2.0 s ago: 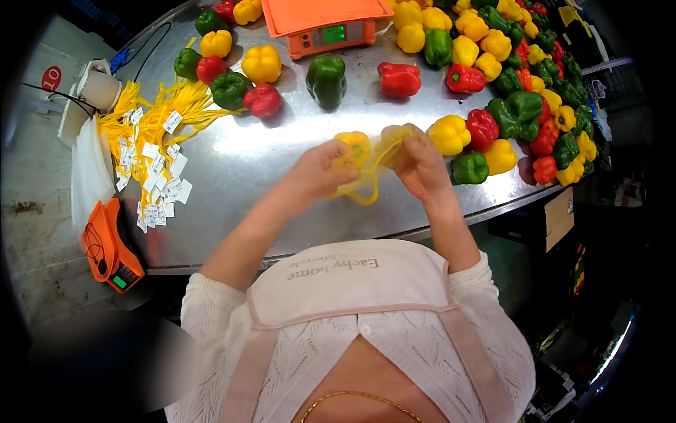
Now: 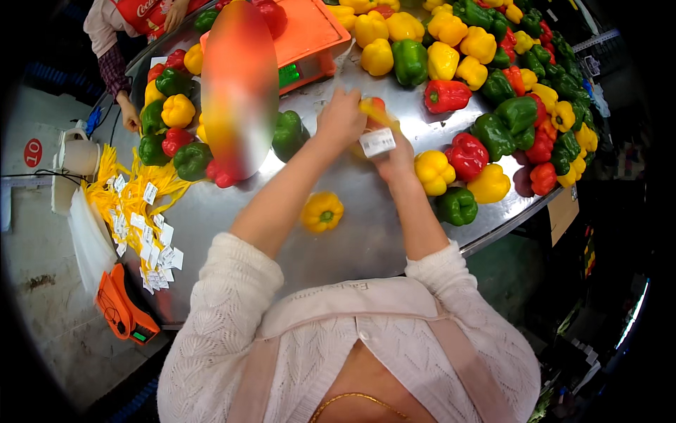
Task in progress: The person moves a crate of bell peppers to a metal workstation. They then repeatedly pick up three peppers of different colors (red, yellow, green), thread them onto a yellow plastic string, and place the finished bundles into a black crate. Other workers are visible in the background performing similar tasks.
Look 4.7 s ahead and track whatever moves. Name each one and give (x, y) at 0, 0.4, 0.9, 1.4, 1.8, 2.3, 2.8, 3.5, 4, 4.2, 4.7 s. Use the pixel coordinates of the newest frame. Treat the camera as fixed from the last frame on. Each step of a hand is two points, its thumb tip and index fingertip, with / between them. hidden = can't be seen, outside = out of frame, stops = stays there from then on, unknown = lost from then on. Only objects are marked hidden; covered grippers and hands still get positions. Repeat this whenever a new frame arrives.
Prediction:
yellow mesh bag with white label: (372, 125) (362, 167) (364, 153) (318, 221) (329, 216) (377, 132) (371, 142) (357, 158) (344, 158) (314, 178) (315, 185)
red bell pepper: (374, 112) (374, 112) (363, 162) (377, 144) (377, 144) (377, 144) (372, 145) (353, 168) (328, 186) (296, 204) (293, 205)
yellow bell pepper: (322, 211) (322, 211) (322, 211) (316, 209) (318, 190) (317, 198) stops
left hand: (357, 115)/(351, 111) (342, 141)/(341, 154) (345, 140)/(349, 134) (296, 216)/(298, 207) (311, 217)/(308, 190) (354, 126)/(354, 101) (363, 119)/(360, 119) (337, 140)/(337, 143) (320, 132)/(327, 132) (293, 156)/(299, 161) (289, 172)/(298, 171)
right hand: (387, 122)/(378, 120) (381, 162)/(378, 160) (391, 148)/(389, 139) (334, 209)/(326, 191) (347, 209)/(339, 183) (400, 132)/(403, 118) (393, 139)/(387, 133) (373, 148)/(366, 149) (370, 150)/(361, 141) (338, 161)/(334, 160) (339, 169)/(343, 174)

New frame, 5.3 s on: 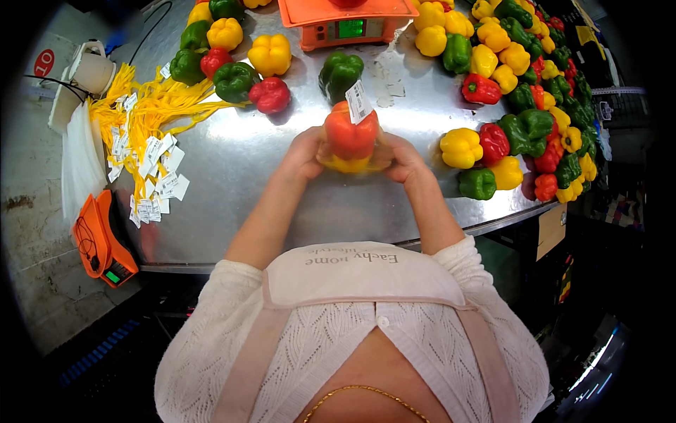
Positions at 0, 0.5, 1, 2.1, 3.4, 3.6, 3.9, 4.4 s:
yellow mesh bag with white label: (352, 140) (351, 147) (349, 146) (353, 40) (350, 53) (343, 56) (328, 63) (375, 125)
red bell pepper: (351, 131) (350, 138) (346, 137) (357, 8) (350, 15) (347, 19) (334, 23) (441, 174)
yellow bell pepper: (350, 162) (351, 167) (350, 167) (350, 62) (351, 69) (344, 73) (328, 75) (377, 130)
green bell pepper: (341, 76) (341, 76) (341, 76) (341, 76) (339, 94) (339, 100) (330, 102) (372, 65)
left hand: (333, 126)/(333, 133) (329, 144)/(331, 143) (327, 144)/(328, 139) (323, 38)/(325, 51) (314, 71)/(317, 82) (310, 75)/(311, 85) (302, 75)/(304, 85) (335, 24)/(334, 37)
right hand: (375, 129)/(382, 140) (371, 131)/(374, 142) (369, 133)/(373, 140) (370, 39)/(364, 38) (360, 73)/(353, 75) (356, 88)/(354, 86) (346, 77)/(342, 85) (395, 38)/(382, 46)

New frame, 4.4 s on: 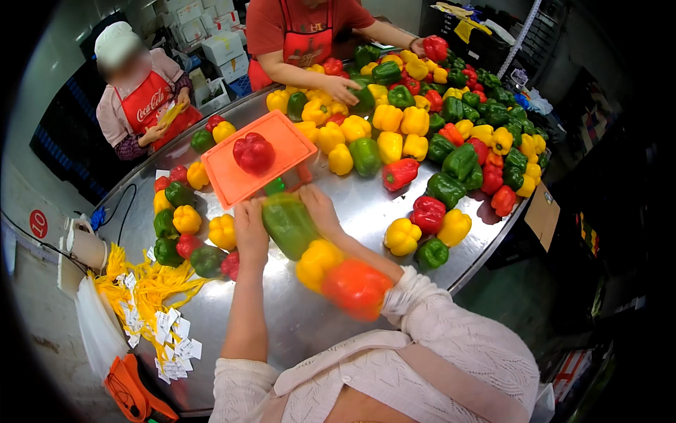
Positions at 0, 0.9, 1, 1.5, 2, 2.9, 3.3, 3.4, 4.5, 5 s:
yellow mesh bag with white label: (317, 262) (319, 307) (319, 308) (317, 321) (304, 327) (334, 309) (328, 308) (328, 305) (324, 314) (314, 314)
red bell pepper: (356, 288) (310, 334) (313, 331) (300, 343) (289, 353) (310, 350) (299, 350) (297, 349) (284, 336) (287, 338)
yellow bell pepper: (320, 265) (315, 317) (316, 319) (308, 327) (301, 334) (332, 313) (326, 311) (326, 308) (317, 318) (311, 315)
green bell pepper: (289, 224) (306, 351) (303, 360) (289, 410) (283, 382) (341, 293) (342, 290) (341, 288) (345, 287) (354, 293)
left hand: (254, 201)/(258, 210) (303, 296)/(292, 294) (303, 296)/(295, 289) (331, 278)/(324, 276) (346, 230)/(355, 206) (341, 323)/(318, 282) (326, 336)/(308, 296) (325, 332)/(308, 293) (364, 294)/(340, 256) (364, 303)/(351, 264)
right hand: (301, 188)/(296, 197) (362, 246)/(376, 234) (361, 253)/(376, 241) (377, 265)/(382, 233) (340, 228)/(326, 230) (370, 243)/(361, 241) (376, 239)/(367, 240) (377, 239)/(369, 241) (363, 244)/(356, 247) (369, 243)/(362, 246)

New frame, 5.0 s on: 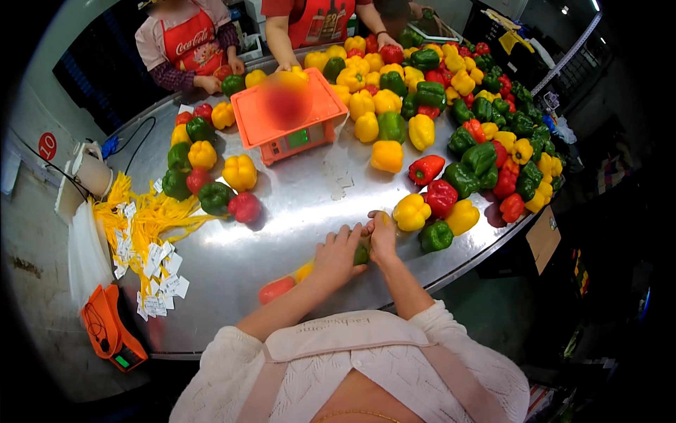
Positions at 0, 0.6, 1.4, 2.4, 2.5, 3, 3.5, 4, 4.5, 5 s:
yellow mesh bag with white label: (309, 271) (339, 262) (333, 282) (318, 269) (316, 266) (336, 289) (329, 280) (329, 278) (332, 278) (333, 268)
red bell pepper: (278, 291) (271, 287) (301, 310) (293, 282) (293, 282) (332, 301) (320, 300) (322, 295) stops
yellow bell pepper: (306, 272) (318, 286) (328, 291) (312, 271) (311, 270) hidden hidden hidden hidden hidden
green bell pepper: (358, 253) (352, 249) (348, 256) (342, 249) (340, 247) (338, 276) (331, 274) (331, 270) (335, 270) (335, 260)
left hand: (362, 270)/(358, 227) (353, 277)/(342, 227) (348, 283)/(331, 240) (307, 295)/(298, 256) (307, 295)/(296, 253) (354, 273)/(325, 183) (336, 262)/(337, 208) (331, 241)/(337, 229) (334, 241)/(340, 232) (334, 227)/(337, 223)
right hand: (378, 213)/(371, 214) (383, 211)/(378, 214) (379, 206)/(371, 213) (374, 206)/(365, 213) (375, 202)/(368, 208) (329, 216)/(319, 228) (331, 230)/(328, 238) (347, 255)/(335, 234) (353, 244)/(344, 238) (362, 224)/(347, 211)

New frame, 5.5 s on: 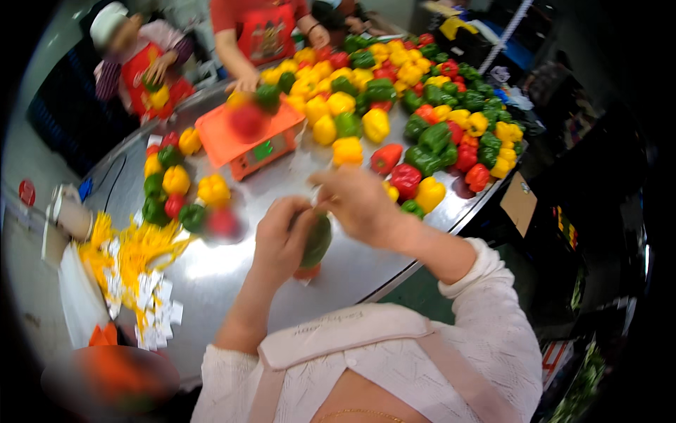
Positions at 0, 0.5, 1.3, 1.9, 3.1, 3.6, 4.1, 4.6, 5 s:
yellow mesh bag with white label: (314, 249) (310, 241) (307, 239) (310, 245) (289, 244) (282, 241) (285, 243) (287, 241) (284, 246)
red bell pepper: (306, 271) (299, 270) (295, 269) (294, 270) (290, 266) stops
green bell pepper: (314, 240) (312, 232) (308, 229) (314, 237) (299, 229) (289, 223) (292, 227) (295, 225) (289, 236)
left hand: (311, 217)/(308, 210) (310, 211)/(309, 204) (305, 211)/(302, 203) (306, 218)/(306, 207) (297, 208)/(296, 216) (287, 201)/(283, 209) (280, 220)/(279, 217) (278, 214)/(279, 206) (269, 220)/(268, 215)
right hand: (324, 204)/(316, 184) (332, 186)/(321, 183) (323, 189)/(312, 184) (307, 186)/(306, 181) (311, 206)/(318, 193) (313, 211)/(305, 188) (292, 207)/(284, 181) (293, 205)/(288, 183) (285, 210)/(277, 189)

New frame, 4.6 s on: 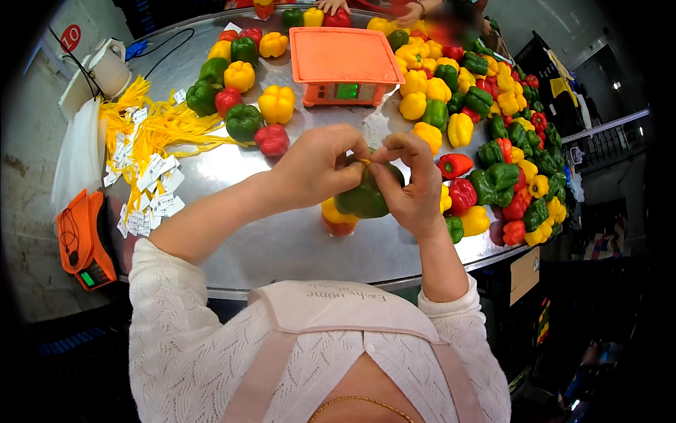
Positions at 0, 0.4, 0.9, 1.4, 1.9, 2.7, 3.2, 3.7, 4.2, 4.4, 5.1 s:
yellow mesh bag with white label: (351, 201) (347, 206) (345, 209) (348, 215) (343, 213) (339, 202) (261, 207) (148, 147) (155, 154) (213, 204) (233, 219)
red bell pepper: (339, 225) (337, 227) (334, 228) (330, 229) (338, 231) (330, 241) (262, 254) (157, 181) (151, 194) (199, 241) (218, 253)
yellow bell pepper: (338, 210) (333, 218) (329, 221) hidden hidden (340, 205) (261, 209) (148, 147) (155, 155) (214, 208) (232, 220)
green bell pepper: (368, 189) (357, 198) (351, 202) (353, 210) (347, 203) (345, 159) (249, 157) (132, 117) (150, 114) (214, 162) (254, 187)
left hand: (355, 167)/(362, 160) (344, 169)/(349, 165) (334, 171)/(339, 169) (338, 181)/(341, 175) (339, 174)/(343, 167) (354, 181)/(341, 163) (240, 171)/(258, 168) (142, 119)/(147, 120) (153, 125)/(158, 124) (217, 184)/(205, 155) (206, 201)/(197, 192)
right hand: (375, 167)/(388, 144) (368, 169)/(372, 143) (353, 172)/(346, 136) (358, 178)/(351, 145) (367, 157)/(372, 146) (389, 140)/(392, 133) (354, 238)/(350, 237) (361, 254)/(360, 254) (363, 251)/(365, 252) (363, 249)/(366, 249) (358, 246)/(359, 243)

